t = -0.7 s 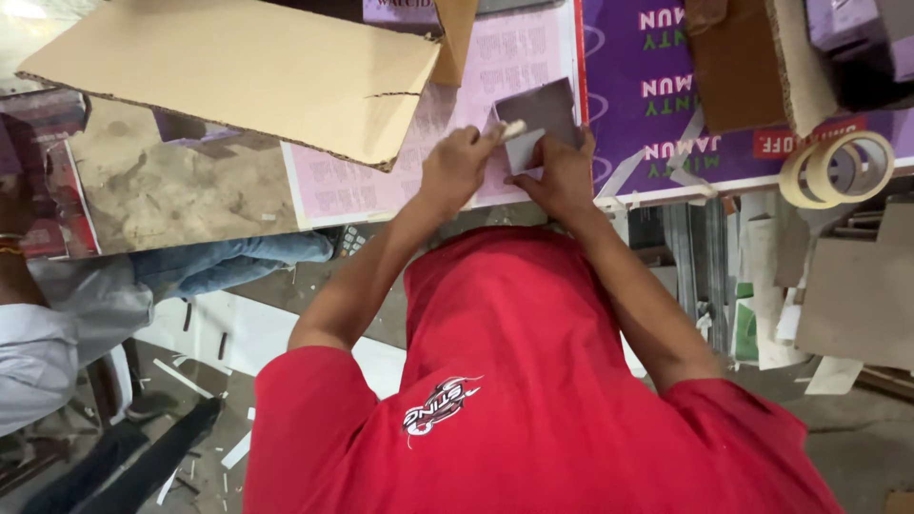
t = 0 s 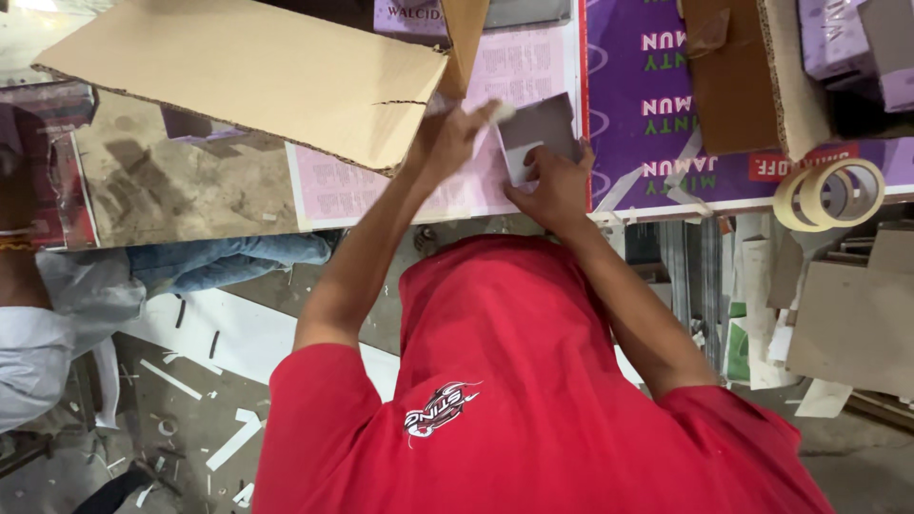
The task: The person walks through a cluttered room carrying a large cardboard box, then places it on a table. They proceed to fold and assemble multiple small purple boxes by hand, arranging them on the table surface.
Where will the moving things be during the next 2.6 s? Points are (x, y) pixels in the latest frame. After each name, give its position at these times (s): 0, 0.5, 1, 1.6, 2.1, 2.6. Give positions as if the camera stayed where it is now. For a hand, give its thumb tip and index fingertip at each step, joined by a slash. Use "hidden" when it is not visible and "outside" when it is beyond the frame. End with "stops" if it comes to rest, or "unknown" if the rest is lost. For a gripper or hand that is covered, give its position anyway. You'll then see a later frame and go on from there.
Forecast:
small purple box: (540, 137) (523, 153) (519, 142) (515, 153) (541, 188) hidden
small beige wiping pad: (501, 111) (529, 137) (546, 174) (511, 121) (448, 137) (448, 137)
left hand: (487, 124)/(505, 103) (500, 155)/(523, 127) (522, 190)/(546, 161) (483, 154)/(508, 121) (434, 157)/(435, 126) (438, 157)/(434, 130)
right hand: (507, 185)/(526, 167) (533, 179)/(525, 178) (531, 179)/(523, 169) (526, 177)/(519, 174) (580, 261)/(577, 257) unknown

